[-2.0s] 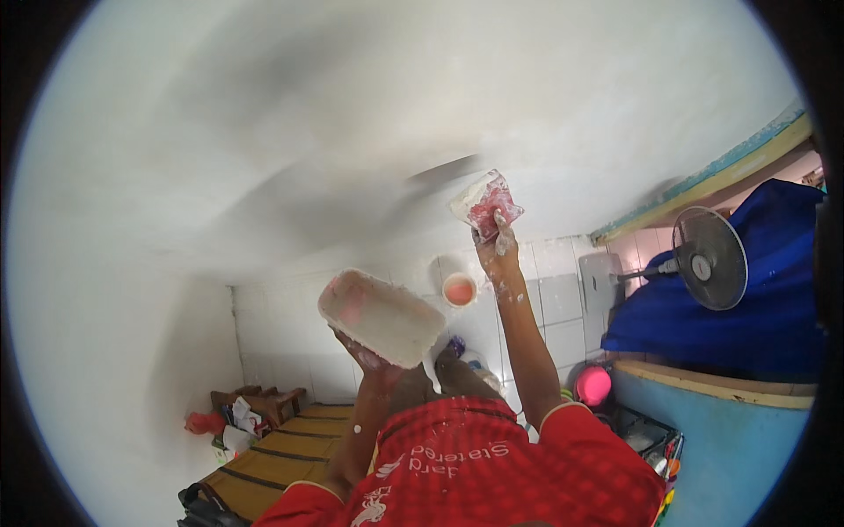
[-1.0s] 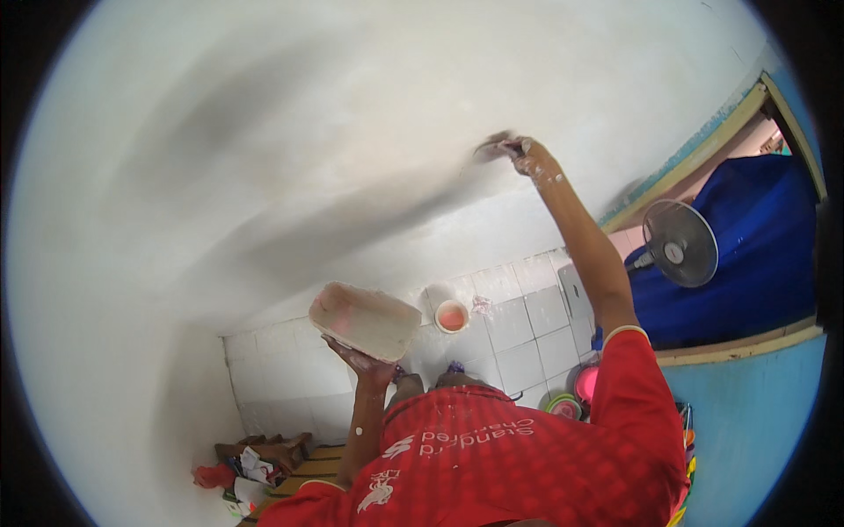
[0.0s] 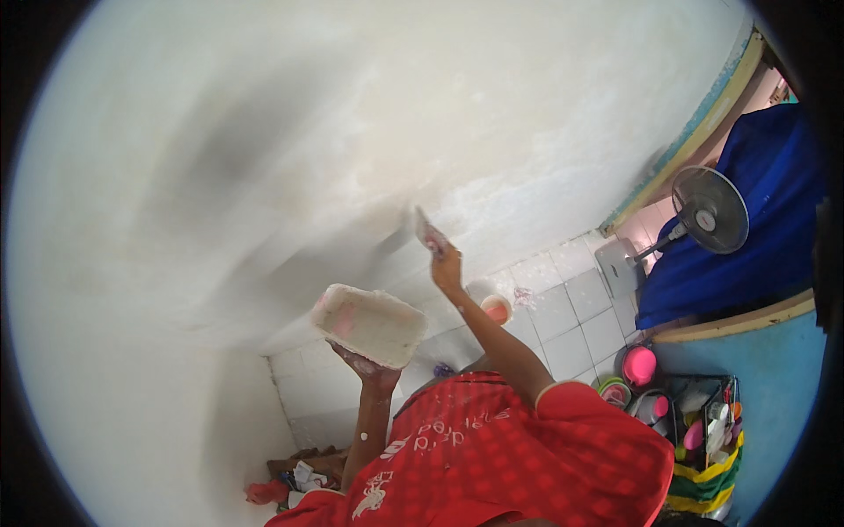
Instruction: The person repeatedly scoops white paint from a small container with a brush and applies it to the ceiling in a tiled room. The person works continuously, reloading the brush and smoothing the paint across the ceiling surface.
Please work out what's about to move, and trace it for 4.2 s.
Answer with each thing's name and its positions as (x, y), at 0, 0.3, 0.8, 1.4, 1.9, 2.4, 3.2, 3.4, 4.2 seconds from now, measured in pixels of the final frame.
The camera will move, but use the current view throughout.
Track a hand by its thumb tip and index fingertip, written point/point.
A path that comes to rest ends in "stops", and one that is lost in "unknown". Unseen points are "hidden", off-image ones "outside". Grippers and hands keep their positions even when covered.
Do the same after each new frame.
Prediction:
rectangular plastic tub of white putty: (369, 325) (362, 326) (360, 322) (360, 322) (355, 323) (350, 337) (351, 330) (352, 326) (337, 327)
red plastic putty scraper: (427, 231) (525, 173) (446, 228) (490, 205) (501, 131) (460, 184) (474, 185) (469, 165) (563, 144)
left hand: (354, 338)/(346, 303) (367, 339)/(344, 306) (356, 329)/(343, 303) (334, 329)/(350, 302) (328, 335)/(349, 307) (352, 342)/(333, 321) (338, 342)/(346, 312) (348, 334)/(346, 307) (323, 333)/(325, 307)
right hand: (434, 242)/(431, 229) (525, 188)/(528, 179) (449, 232)/(442, 228) (497, 200)/(490, 196) (510, 135)/(501, 125) (456, 199)/(464, 176) (481, 183)/(472, 181) (480, 160)/(470, 160) (552, 153)/(561, 148)

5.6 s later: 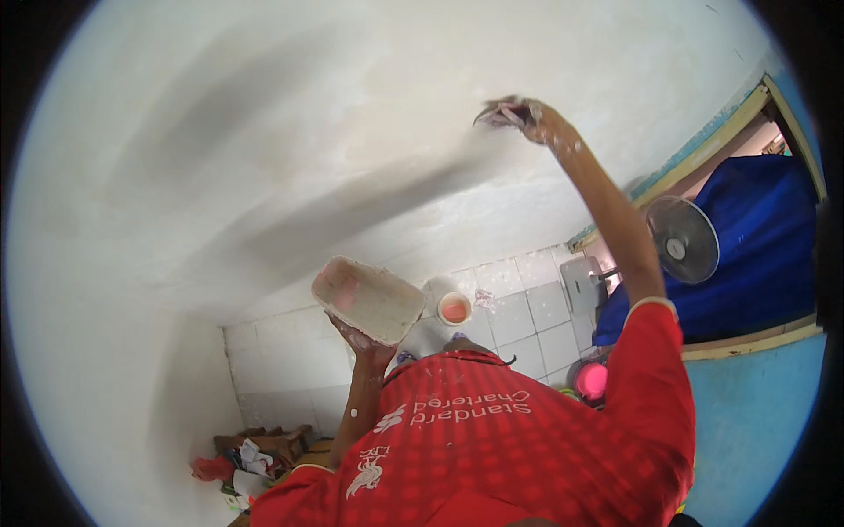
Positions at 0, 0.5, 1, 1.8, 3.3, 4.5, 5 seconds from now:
rectangular plastic tub of white putty: (369, 300) (368, 296) (358, 299) (368, 305) (395, 302) (474, 258) (476, 256)
red plastic putty scraper: (505, 113) (590, 129) (391, 157) (489, 153) (478, 282) (506, 252) (522, 238)
left hand: (398, 309)/(362, 276) (343, 299)/(357, 276) (393, 316)/(350, 278) (351, 308)/(358, 282) (351, 320)/(363, 288) (458, 285)/(429, 260) (486, 280)/(448, 259)
right hand: (507, 108)/(492, 107) (596, 133)/(590, 128) (403, 178)/(404, 150) (495, 145)/(485, 141) (486, 294)/(481, 278) (518, 258)/(511, 246) (533, 243)/(525, 235)

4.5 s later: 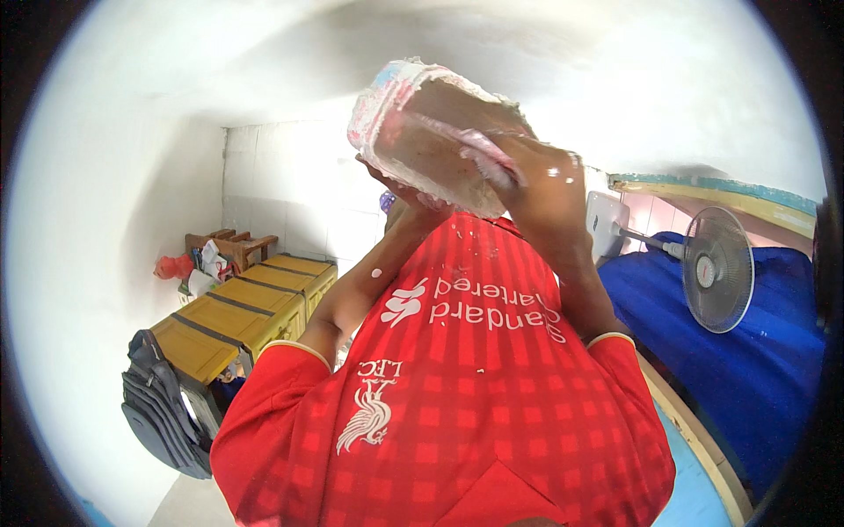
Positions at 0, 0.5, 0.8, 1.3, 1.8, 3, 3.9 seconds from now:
rectangular plastic tub of white putty: (435, 138) (435, 137) (439, 134) (449, 127) (455, 135) (460, 133) (472, 136)
red plastic putty scraper: (464, 145) (496, 135) (500, 140) (504, 135) (532, 126) (539, 125) (537, 141)
left hand: (387, 163)/(378, 121) (430, 172)/(399, 127) (443, 172)/(405, 127) (428, 164)/(390, 122) (430, 164)/(390, 123) (435, 168)/(385, 130) (462, 177)/(397, 152)
right hand: (479, 162)/(478, 140) (512, 152)/(504, 134) (514, 161)/(506, 146) (525, 155)/(518, 134) (529, 162)/(525, 138) (532, 155)/(528, 127) (555, 167)/(557, 141)

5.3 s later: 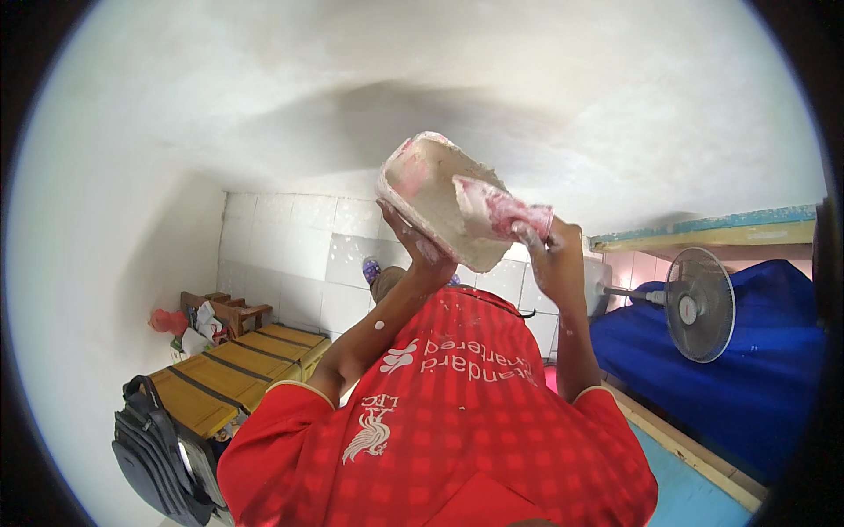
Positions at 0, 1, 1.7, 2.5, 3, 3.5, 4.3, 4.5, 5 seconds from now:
rectangular plastic tub of white putty: (443, 200) (353, 179) (328, 175) (344, 191) (346, 186) (348, 188) (340, 190) (340, 189) (337, 182)
red plastic putty scraper: (501, 211) (474, 174) (463, 162) (484, 164) (491, 140) (547, 138) (399, 145) (433, 166) (486, 103)
left hand: (395, 208)/(404, 169) (325, 188)/(325, 147) (303, 179)/(315, 139) (308, 168)/(339, 157) (306, 167)/(346, 152) (305, 176)/(343, 157) (298, 183)/(333, 164) (301, 178)/(338, 159) (293, 173)/(334, 149)
right hand: (515, 227)/(513, 215) (480, 191)/(479, 183) (465, 180)/(466, 174) (490, 170)/(487, 164) (498, 137)/(490, 131) (547, 150)/(546, 145) (397, 158)/(412, 141) (429, 167)/(427, 166) (488, 101)/(481, 100)

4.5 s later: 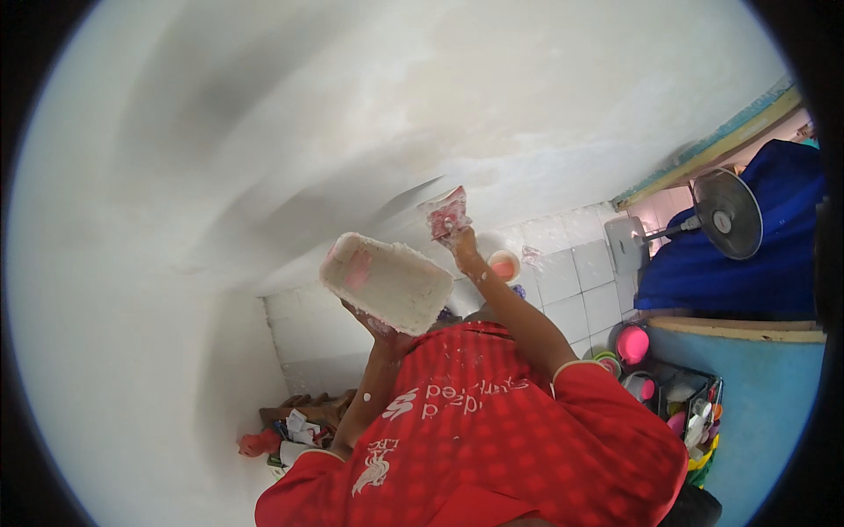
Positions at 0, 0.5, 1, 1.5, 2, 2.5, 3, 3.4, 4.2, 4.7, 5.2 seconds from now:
rectangular plastic tub of white putty: (386, 283) (386, 281) (385, 282) (387, 277) (440, 226) (461, 245) (477, 268) (477, 270) hidden hidden hidden
red plastic putty scraper: (447, 213) (472, 135) (574, 148) (420, 187) (515, 201) (595, 168) (593, 168) (553, 209) (455, 282) (474, 281) (514, 293)
left hand: (343, 287)/(371, 255) (338, 290)/(366, 249) (340, 292)/(374, 250) (328, 309)/(350, 262) (398, 239)/(449, 200) (407, 248)/(455, 212) (418, 250)/(466, 219) (409, 250)/(455, 218) unknown
right hand: (445, 217)/(441, 215) (474, 132)/(465, 133) (562, 151)/(569, 149) (426, 192)/(419, 186) (552, 204)/(543, 179) (617, 176)/(614, 153) (623, 177)/(618, 162) (576, 220)/(576, 199) (487, 304)/(460, 273) (507, 298)/(477, 275) (521, 306)/(505, 279)

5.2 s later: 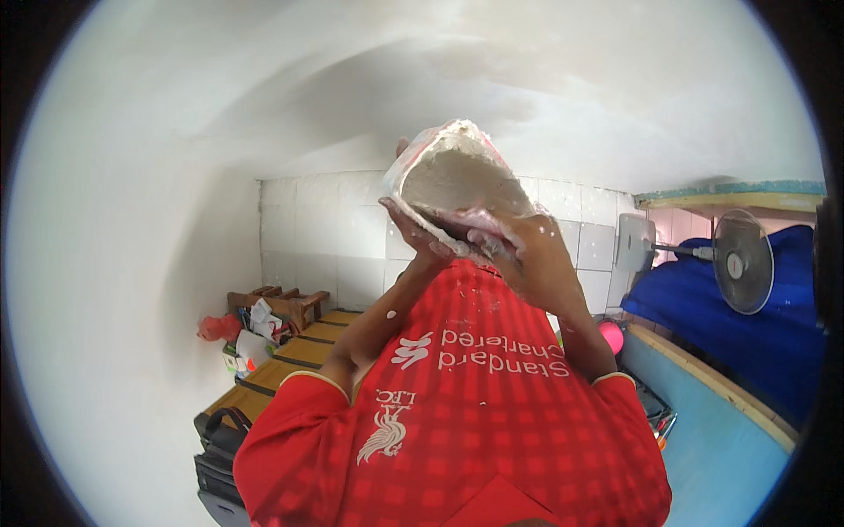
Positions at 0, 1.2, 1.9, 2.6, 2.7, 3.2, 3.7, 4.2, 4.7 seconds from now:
rectangular plastic tub of white putty: hidden (439, 194) (383, 181) (338, 170) (340, 168) (344, 170) hidden hidden hidden
red plastic putty scraper: (472, 227) (551, 148) (589, 91) (513, 109) (459, 102) (527, 132) (635, 102) (618, 123) (438, 117)
right hand: (474, 242)/(467, 211) (565, 152)/(557, 145) (591, 103)/(587, 88) (507, 120)/(516, 104) (470, 119)/(473, 108) (533, 132)/(525, 124) (641, 111)/(636, 99) (612, 128)/(618, 125) (441, 124)/(443, 117)

